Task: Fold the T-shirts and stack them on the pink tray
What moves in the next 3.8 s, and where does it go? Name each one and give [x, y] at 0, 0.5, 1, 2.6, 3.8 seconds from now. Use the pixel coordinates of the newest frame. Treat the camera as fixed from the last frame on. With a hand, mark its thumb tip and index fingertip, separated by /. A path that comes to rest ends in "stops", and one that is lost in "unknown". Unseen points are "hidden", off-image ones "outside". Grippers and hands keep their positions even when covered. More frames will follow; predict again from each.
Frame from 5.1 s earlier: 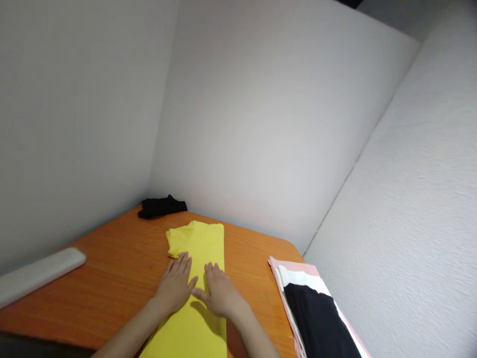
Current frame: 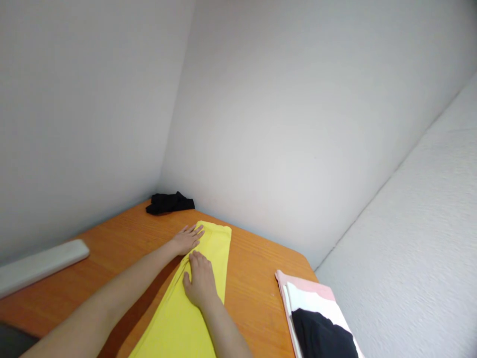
yellow T-shirt: [183, 301] [183, 301] [183, 301] [195, 301] [194, 301]
left hand: [198, 242]/[205, 234] [183, 269]/[193, 256] [178, 290]/[198, 279] unknown
right hand: [188, 275]/[190, 256] [206, 302]/[215, 276] [213, 330]/[216, 298] [224, 276]/[225, 272] [206, 273]/[222, 256]

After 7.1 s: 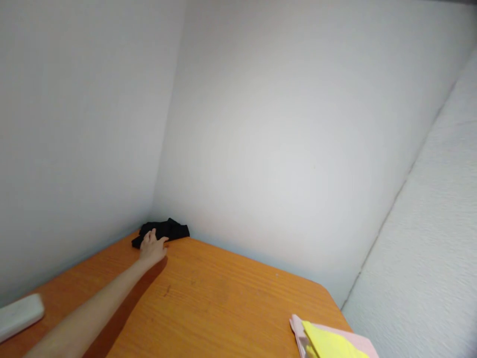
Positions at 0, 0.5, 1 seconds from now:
black T-shirt with white logo: [163, 231] [166, 227] [149, 328]
left hand: [165, 249]/[168, 240] [159, 227]/[163, 227] outside

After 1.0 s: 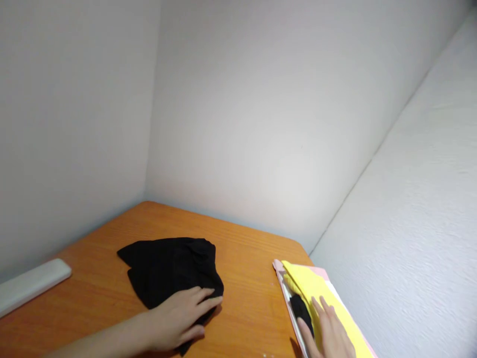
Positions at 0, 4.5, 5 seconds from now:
black T-shirt with white logo: [173, 271] [203, 289] [204, 270]
right hand: [295, 322]/[299, 302] [274, 335]/[265, 312] [243, 253]/[251, 246]

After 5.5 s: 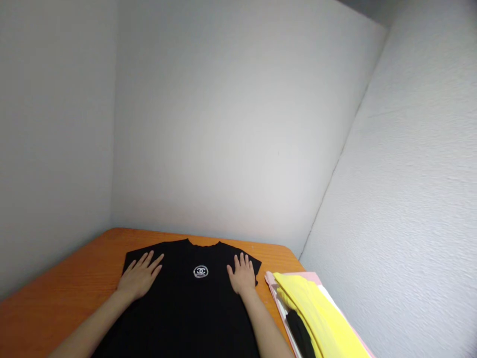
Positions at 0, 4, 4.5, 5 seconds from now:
black T-shirt with white logo: [188, 301] [161, 349] outside [164, 351]
right hand: [230, 265]/[237, 254] [130, 285]/[128, 281] [120, 267]/[122, 264] [212, 258]/[213, 253]

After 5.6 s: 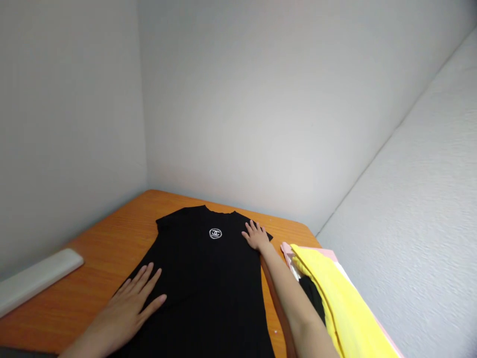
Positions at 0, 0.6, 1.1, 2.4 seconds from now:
black T-shirt with white logo: [205, 281] [200, 266] [203, 262] [202, 294]
left hand: [159, 297]/[156, 269] [167, 215]/[160, 217] [178, 207]/[177, 205] [182, 258]/[187, 242]
right hand: [241, 232]/[245, 223] [206, 311]/[204, 285] unknown

